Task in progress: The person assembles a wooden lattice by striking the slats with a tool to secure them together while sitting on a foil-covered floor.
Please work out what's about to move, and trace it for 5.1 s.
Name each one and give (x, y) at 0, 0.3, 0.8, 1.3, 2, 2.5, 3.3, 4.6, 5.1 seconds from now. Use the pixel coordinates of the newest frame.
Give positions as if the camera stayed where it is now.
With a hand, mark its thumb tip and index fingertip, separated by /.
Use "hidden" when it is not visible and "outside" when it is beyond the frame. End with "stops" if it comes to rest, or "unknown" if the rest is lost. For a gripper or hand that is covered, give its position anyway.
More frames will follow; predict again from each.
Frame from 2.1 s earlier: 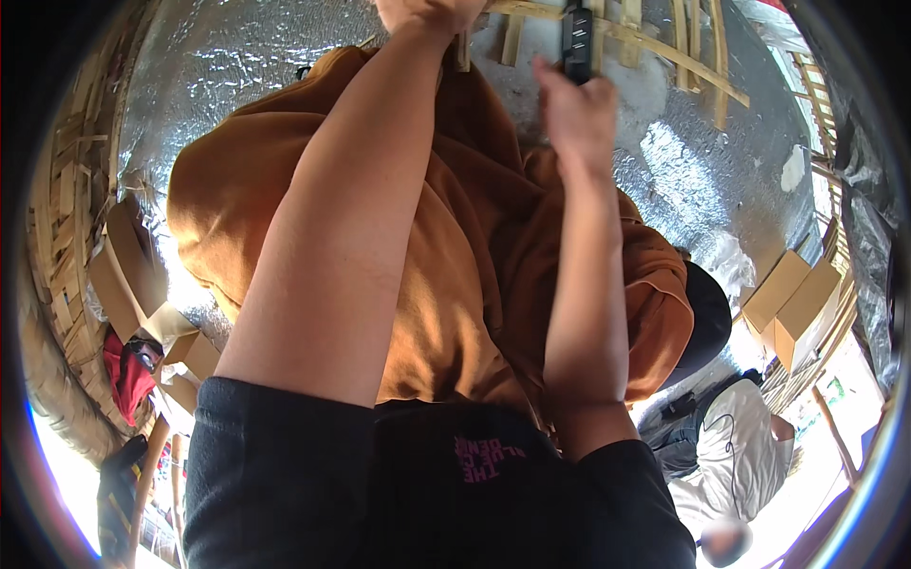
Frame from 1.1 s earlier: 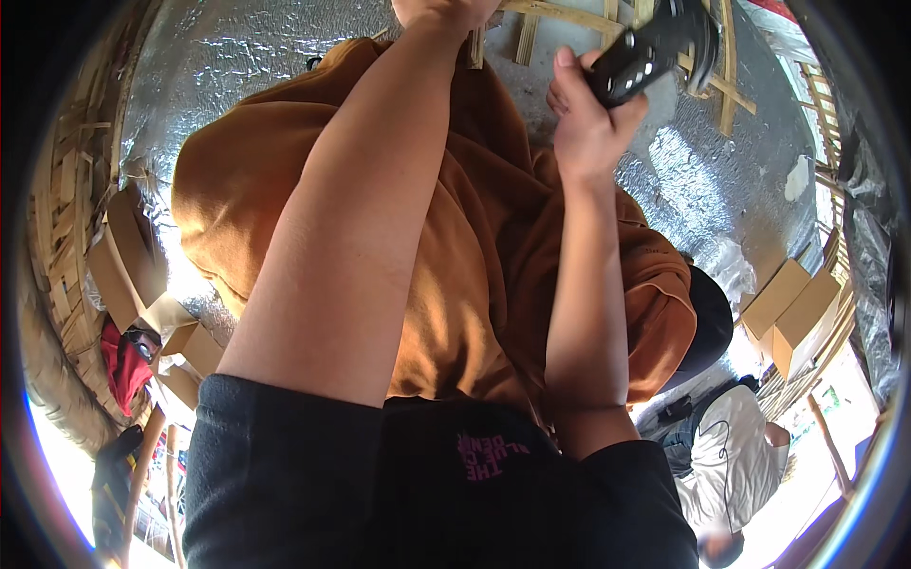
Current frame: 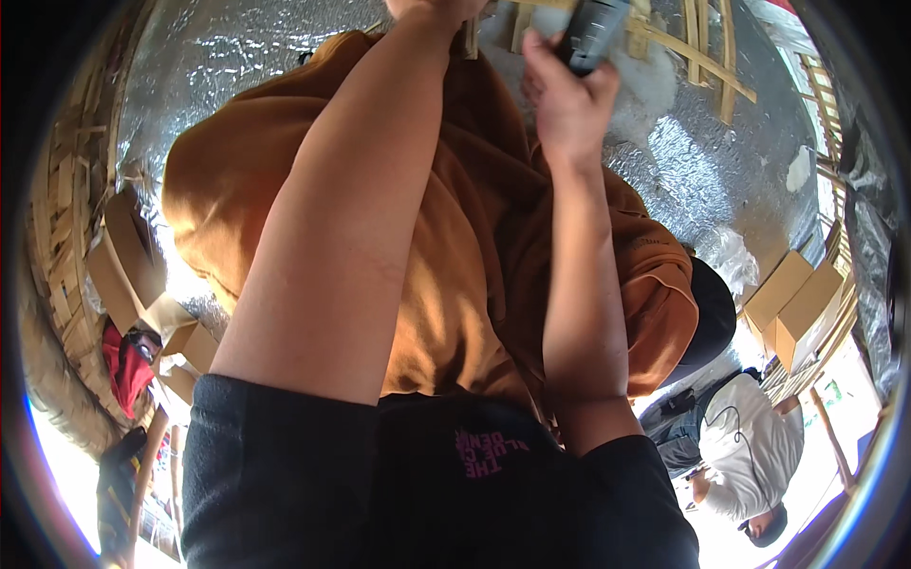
black multi-tool hammer: (592, 34) (568, 44) (655, 46) (589, 52) (634, 55) (576, 57) (539, 45) (591, 43) (585, 53)
right hand: (520, 47)/(534, 69) (532, 63)/(544, 82) (577, 34)/(593, 64) (536, 51)/(548, 78) (563, 46)/(568, 67) (554, 69)/(558, 93) (515, 69)/(524, 76) (529, 47)/(537, 73) (555, 67)/(561, 79)

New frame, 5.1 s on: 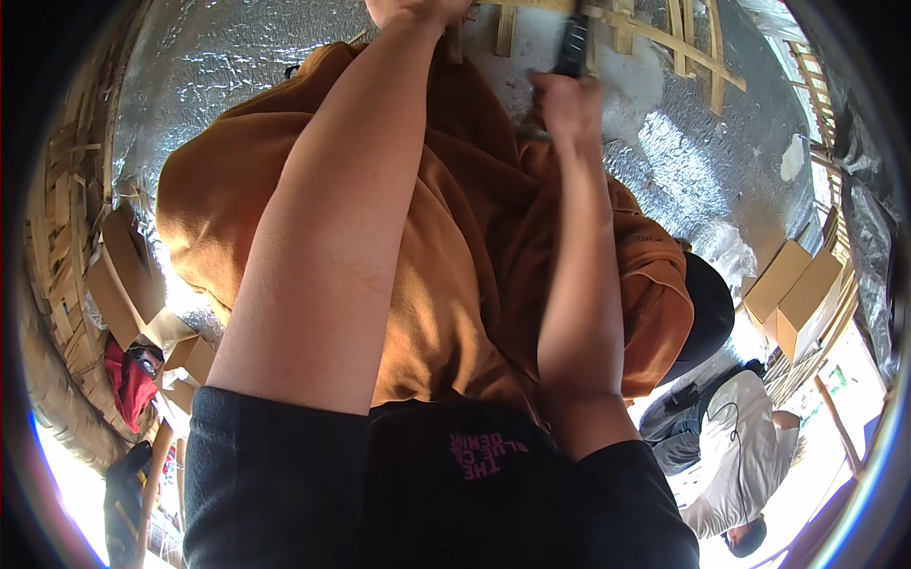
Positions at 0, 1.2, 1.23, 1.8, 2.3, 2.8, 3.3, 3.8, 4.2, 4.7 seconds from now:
black multi-tool hammer: (572, 50) (541, 48) (541, 42) (628, 55) (524, 44) (578, 30) (588, 51) (529, 40) (545, 35) (598, 30)
right hand: (542, 65)/(549, 77) (513, 72)/(524, 100) (511, 68)/(523, 96) (533, 43)/(552, 66) (500, 81)/(512, 84) (513, 62)/(526, 77) (530, 53)/(544, 75) (495, 70)/(516, 90) (518, 62)/(533, 81) (518, 56)/(534, 77)

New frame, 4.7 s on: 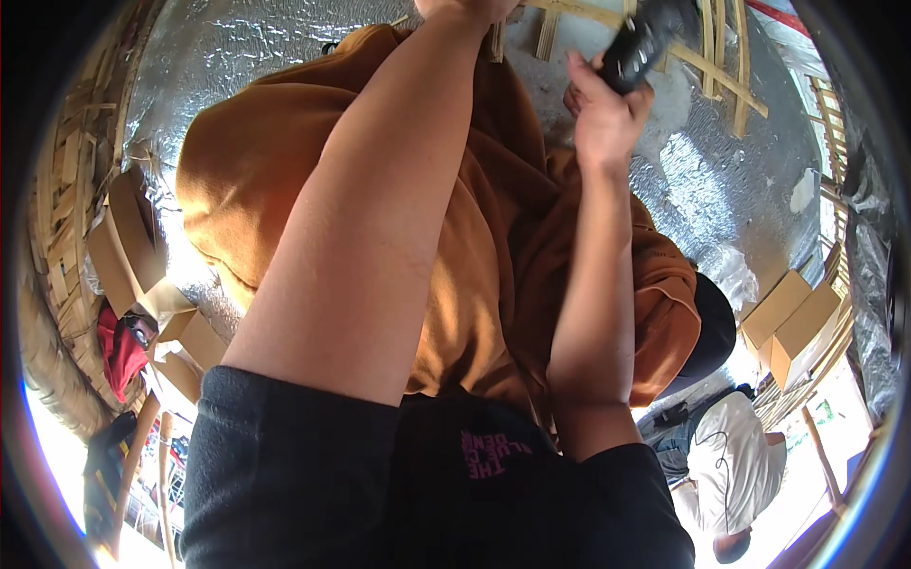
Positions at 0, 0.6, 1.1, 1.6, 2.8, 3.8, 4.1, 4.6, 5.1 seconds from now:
black multi-tool hammer: (635, 51) (567, 61) (668, 68) (652, 73) (592, 59) (596, 42) (579, 58) (624, 44) (620, 70)
right hand: (555, 66)/(569, 89) (540, 88)/(548, 101) (598, 62)/(605, 85) (566, 61)/(581, 83) (554, 70)/(569, 89) (547, 67)/(562, 84) (548, 80)/(558, 94) (560, 59)/(573, 83) (559, 70)/(567, 86)

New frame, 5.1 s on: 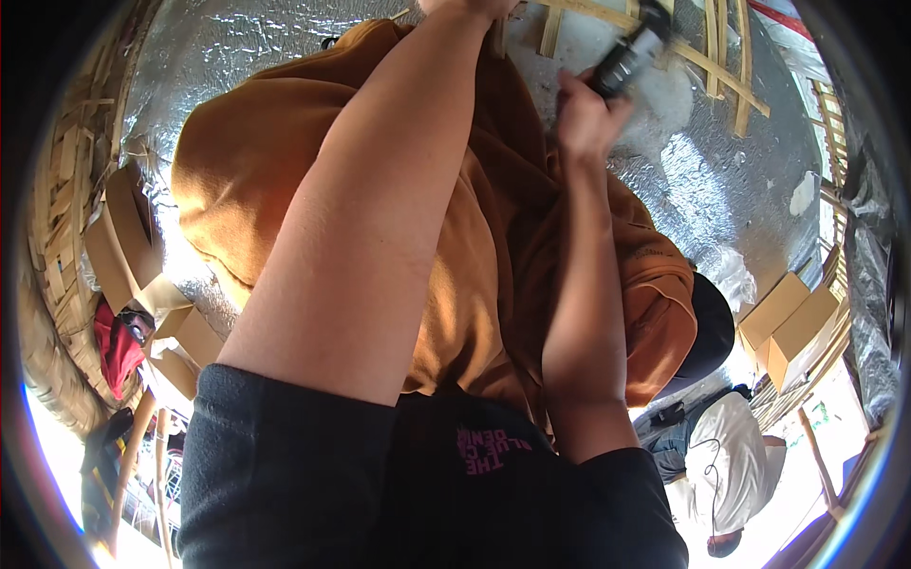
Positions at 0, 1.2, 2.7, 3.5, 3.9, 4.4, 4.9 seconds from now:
black multi-tool hammer: (621, 65) (582, 55) (562, 54) (588, 52) (591, 52) (659, 53) (611, 61)
right hand: (559, 65)/(567, 81) (565, 72)/(574, 85) (546, 85)/(552, 102) (551, 74)/(559, 92) (547, 74)/(559, 87) (575, 53)/(589, 75) (554, 70)/(565, 93)

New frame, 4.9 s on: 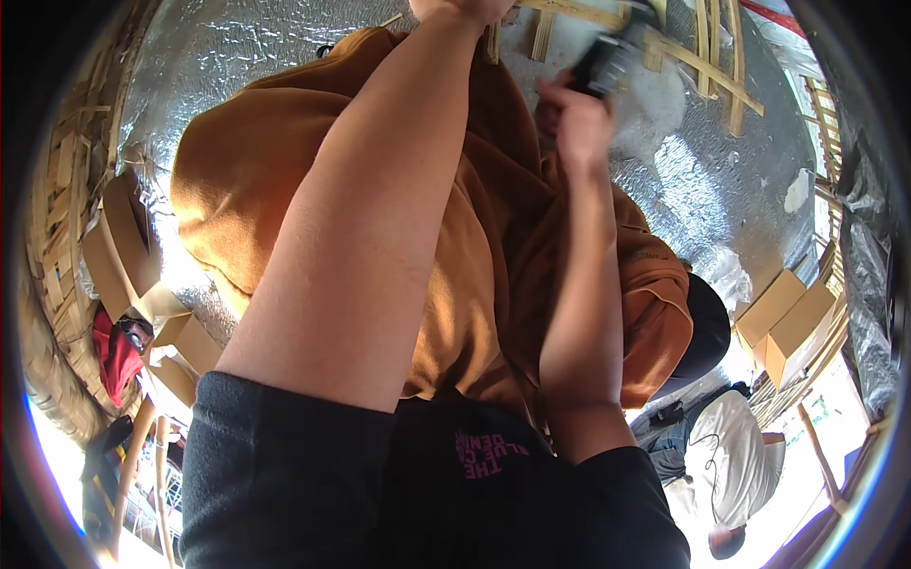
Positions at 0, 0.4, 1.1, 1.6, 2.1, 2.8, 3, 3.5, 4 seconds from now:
black multi-tool hammer: (601, 65) (582, 65) (584, 60) (566, 47) (667, 58) (571, 55) stops
right hand: (545, 76)/(556, 99) (539, 77)/(553, 93) (539, 81)/(554, 92) (538, 78)/(554, 96) (592, 53)/(599, 76) (530, 63)/(526, 79) (528, 64)/(526, 79) (524, 64)/(524, 79) (597, 48)/(542, 71)

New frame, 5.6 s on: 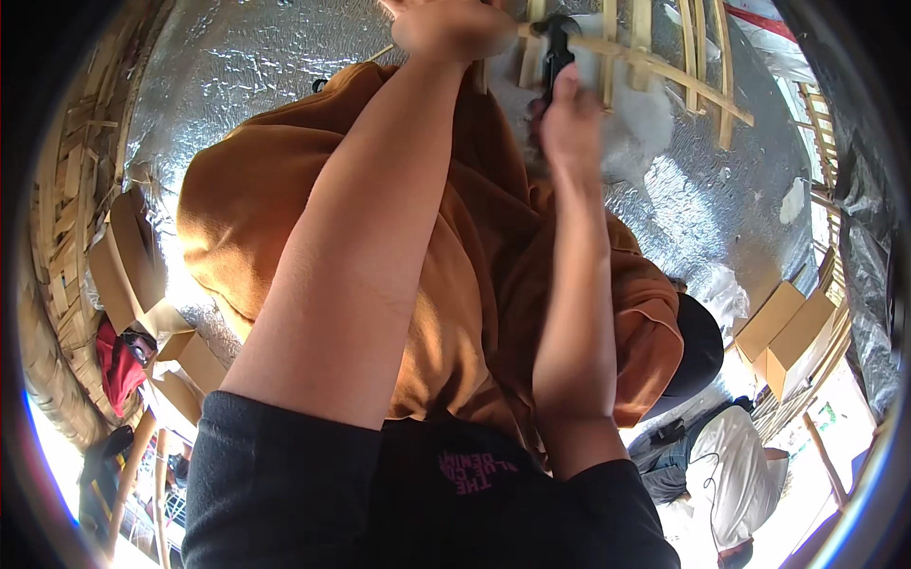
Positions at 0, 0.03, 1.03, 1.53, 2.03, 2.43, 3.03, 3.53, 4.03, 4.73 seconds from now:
black multi-tool hammer: (555, 78) (535, 84) (618, 70) (643, 81) (558, 77) stops
left hand: outside outside outside outside outside outside (293, 389)/(278, 383) (331, 420)/(322, 392) (329, 422)/(303, 393) (368, 449)/(354, 437)
right hand: (561, 70)/(550, 85) (565, 67)/(543, 87) (679, 75)/(581, 50) (616, 69)/(602, 64) (545, 72)/(552, 90) (530, 66)/(535, 86) (551, 61)/(542, 82) (552, 63)/(543, 85) (549, 63)/(538, 85) (544, 68)/(544, 84)

